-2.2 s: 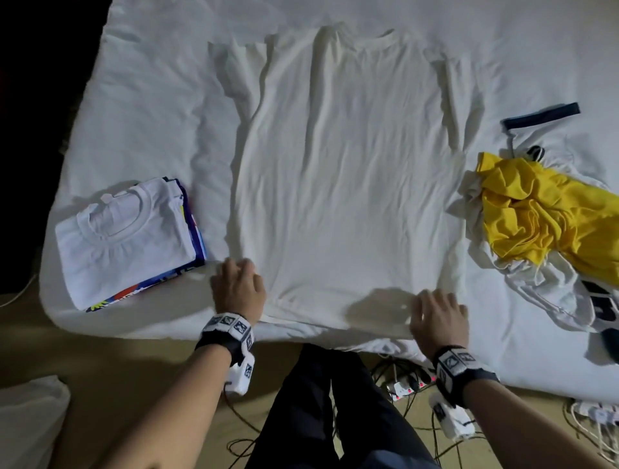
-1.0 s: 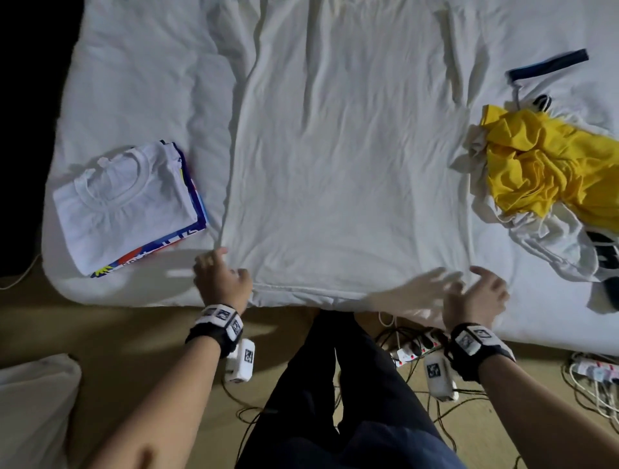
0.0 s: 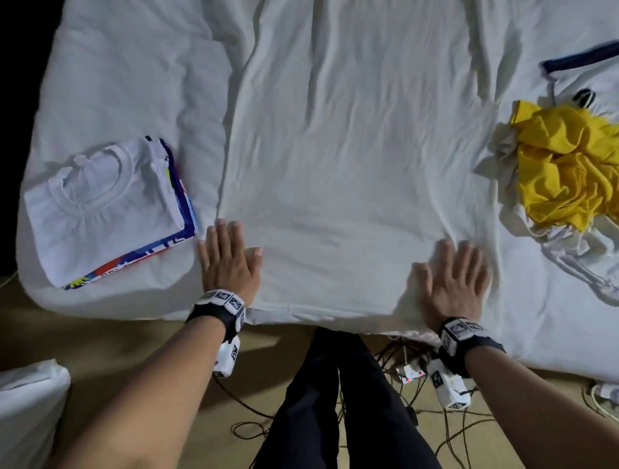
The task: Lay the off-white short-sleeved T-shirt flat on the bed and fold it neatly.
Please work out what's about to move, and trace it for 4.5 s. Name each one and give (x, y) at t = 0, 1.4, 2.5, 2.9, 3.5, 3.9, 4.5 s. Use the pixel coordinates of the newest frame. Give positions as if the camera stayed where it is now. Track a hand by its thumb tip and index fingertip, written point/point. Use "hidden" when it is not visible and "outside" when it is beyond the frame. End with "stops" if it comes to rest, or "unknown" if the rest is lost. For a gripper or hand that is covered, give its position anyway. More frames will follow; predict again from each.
off-white short-sleeved T-shirt: (363, 135) (363, 135) (363, 135) (352, 143) (357, 129) (352, 128) (366, 101)
left hand: (255, 249)/(232, 226) (351, 96)/(348, 62) outside outside (361, 11)/outside (442, 76)/(431, 47) (443, 71)/(435, 40)
right hand: (425, 265)/(449, 243) (372, 99)/(375, 69) (424, 0)/outside (421, 9)/outside (428, 31)/(442, 5) (521, 35)/(531, 40) (533, 28)/(540, 59)

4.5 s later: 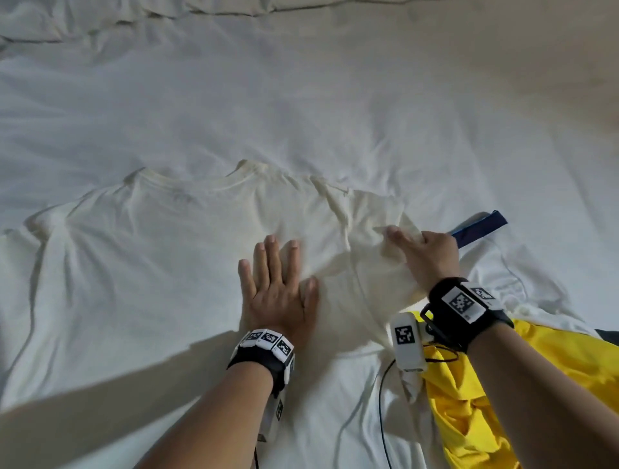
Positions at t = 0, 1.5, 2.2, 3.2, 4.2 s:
off-white short-sleeved T-shirt: (198, 392) (203, 425) (203, 425) (151, 410) (152, 412)
left hand: (309, 281)/(290, 244) (304, 279)/(286, 246) (164, 316)/(168, 301) outside outside
right hand: (393, 223)/(412, 256) (321, 328)/(326, 288) (231, 344)/(251, 299) (80, 330)/(101, 288) (76, 332)/(98, 288)

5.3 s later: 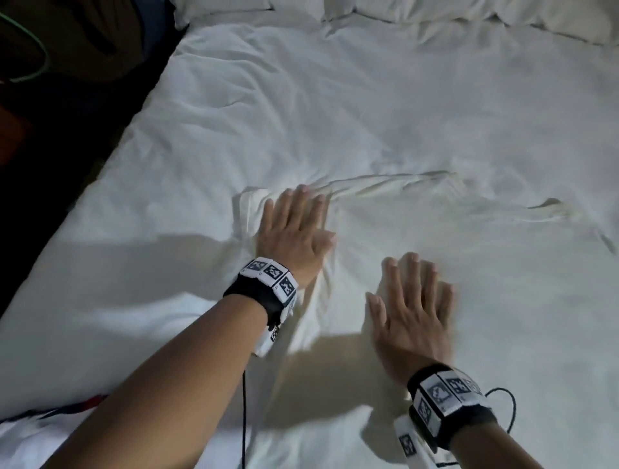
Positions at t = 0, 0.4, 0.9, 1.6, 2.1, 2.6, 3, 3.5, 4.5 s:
off-white short-sleeved T-shirt: (479, 416) (479, 416) (486, 442) (497, 467) (497, 467) (489, 449) outside outside outside
left hand: (330, 233)/(320, 196) (353, 228)/(350, 192) (254, 259)/(245, 264) (247, 266)/(223, 237) (282, 344)/(264, 317) (303, 326)/(288, 327) (349, 340)/(343, 342) (502, 424)/(494, 409) outside
right hand: (378, 297)/(395, 261) (381, 295)/(396, 259) (380, 296)/(397, 260) (379, 296)/(395, 261) (378, 295)/(394, 260) (324, 202)/(332, 179) (361, 201)/(366, 201) (507, 245)/(497, 238) outside

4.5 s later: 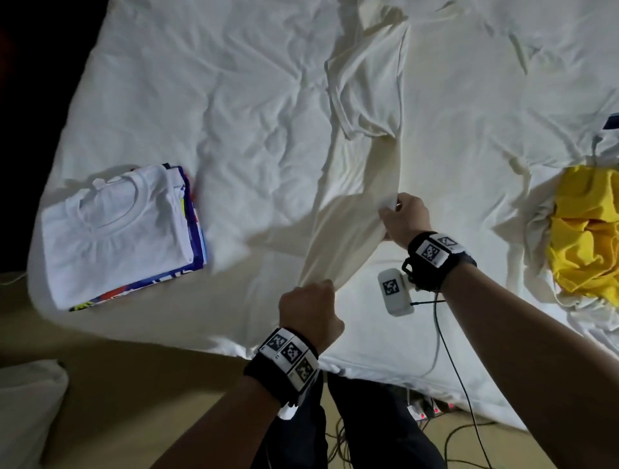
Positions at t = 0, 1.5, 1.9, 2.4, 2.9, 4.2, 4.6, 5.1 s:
off-white short-sleeved T-shirt: (421, 169) (413, 200) (413, 200) (419, 192) (418, 199) (427, 183) (429, 187) (431, 191)
left hand: (327, 312)/(329, 292) (337, 216)/(333, 194) (332, 101)/(329, 97) (351, 65)/(342, 67) (369, 122)/(361, 122) (383, 16)/(363, 22) (370, 4)/(360, 14) (356, 115)/(346, 128)
right hand: (382, 207)/(383, 211) (392, 200)/(413, 180) (363, 142)/(366, 125) (377, 122)/(370, 117) (429, 127)/(429, 130) (376, 144)/(392, 113) stops

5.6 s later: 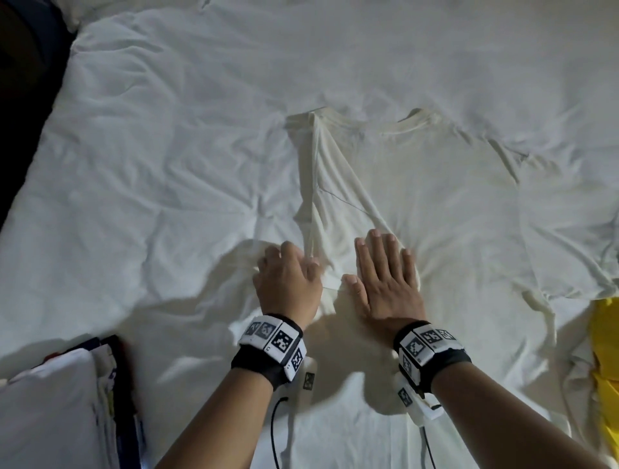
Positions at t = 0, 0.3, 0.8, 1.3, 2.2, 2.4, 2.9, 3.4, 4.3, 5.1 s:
off-white short-sleeved T-shirt: (421, 348) (418, 342) (418, 342) (418, 341) (397, 335) (397, 344) (398, 368) (405, 397) (407, 417) (400, 384)
left hand: (313, 260)/(303, 261) (316, 270)/(296, 240) (527, 311)/(502, 297) (534, 317)/(522, 310) (402, 297)/(395, 295) (400, 327)/(397, 333) outside outside outside (407, 361)/(395, 367)
right hand: (353, 276)/(363, 240) (391, 292)/(397, 254) (553, 213)/(560, 187) (545, 182)/(555, 182) (421, 176)/(437, 153) (443, 262)/(447, 250) outside outside outside (471, 411)/(470, 404)

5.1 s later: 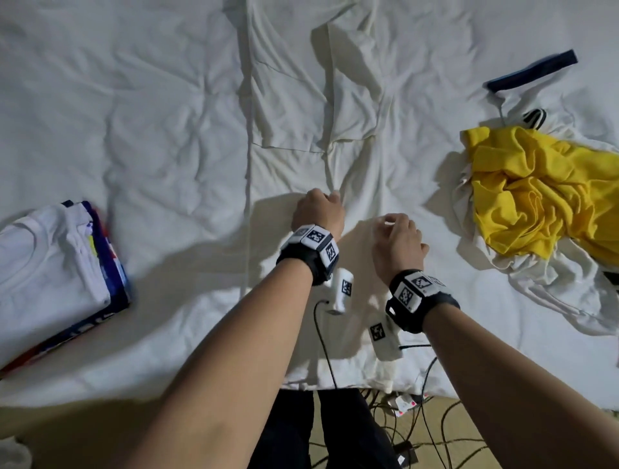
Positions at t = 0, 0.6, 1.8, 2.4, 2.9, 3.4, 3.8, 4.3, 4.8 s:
off-white short-sleeved T-shirt: (317, 184) (319, 177) (319, 177) (317, 170) (321, 157) (320, 170) (319, 174) (321, 184) (318, 180)
left hand: (333, 190)/(328, 206) (342, 194)/(335, 168) (325, 198)/(318, 194) (352, 139)/(356, 129) (284, 135)/(290, 123) (295, 131)/(287, 137) (327, 115)/(313, 85) (334, 119)/(323, 87) (333, 121)/(322, 87)
right hand: (382, 221)/(385, 223) (360, 220)/(373, 189) (364, 196)/(371, 184) (378, 61)/(374, 48) (373, 105)/(381, 97) (374, 119)/(375, 114) (350, 14)/(365, 24) (361, 13)/(363, 22) (357, 6)/(359, 6)

